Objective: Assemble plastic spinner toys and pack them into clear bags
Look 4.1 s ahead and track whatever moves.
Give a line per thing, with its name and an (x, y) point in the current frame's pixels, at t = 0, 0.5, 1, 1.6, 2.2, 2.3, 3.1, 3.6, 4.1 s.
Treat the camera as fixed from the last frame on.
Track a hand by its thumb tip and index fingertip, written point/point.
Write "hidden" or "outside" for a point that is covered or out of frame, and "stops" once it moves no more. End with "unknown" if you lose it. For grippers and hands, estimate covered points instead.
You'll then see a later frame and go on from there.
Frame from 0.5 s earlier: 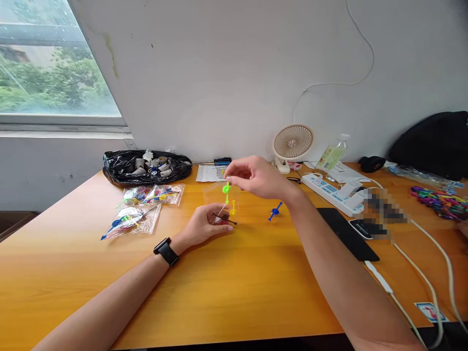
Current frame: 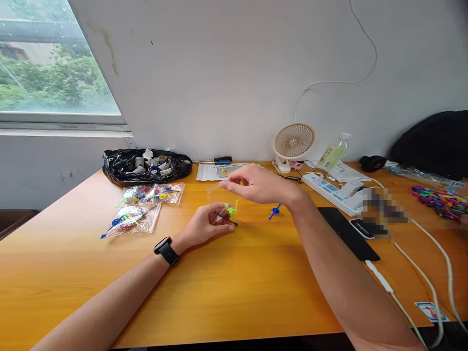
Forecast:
green plastic spinner: (231, 210) hidden hidden (226, 223) (220, 222) (221, 222) (218, 217) stops
blue plastic spinner: (276, 211) (276, 211) (276, 211) (276, 211) (276, 211) (276, 211) (272, 212) (249, 173) (214, 188)
left hand: (236, 228)/(233, 218) (234, 219)/(231, 208) (236, 219)/(235, 212) (220, 204)/(227, 198) (207, 187)/(211, 191) (206, 186)/(211, 191) (201, 183)/(207, 186) (202, 184)/(208, 185) (205, 185)/(210, 183)
right hand: (224, 188)/(242, 197) (229, 189)/(231, 190) (230, 192)/(226, 187) (229, 181)/(218, 184) (225, 185)/(223, 183) (230, 182)/(228, 180) (277, 219)/(270, 212) (248, 172)/(251, 169) (217, 186)/(215, 191)

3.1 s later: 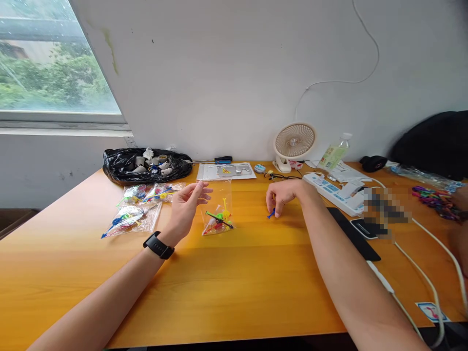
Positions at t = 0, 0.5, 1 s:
blue plastic spinner: (273, 212) (251, 172) (216, 188)
right hand: (278, 219)/(271, 212) (250, 172)/(253, 169) (218, 186)/(216, 190)

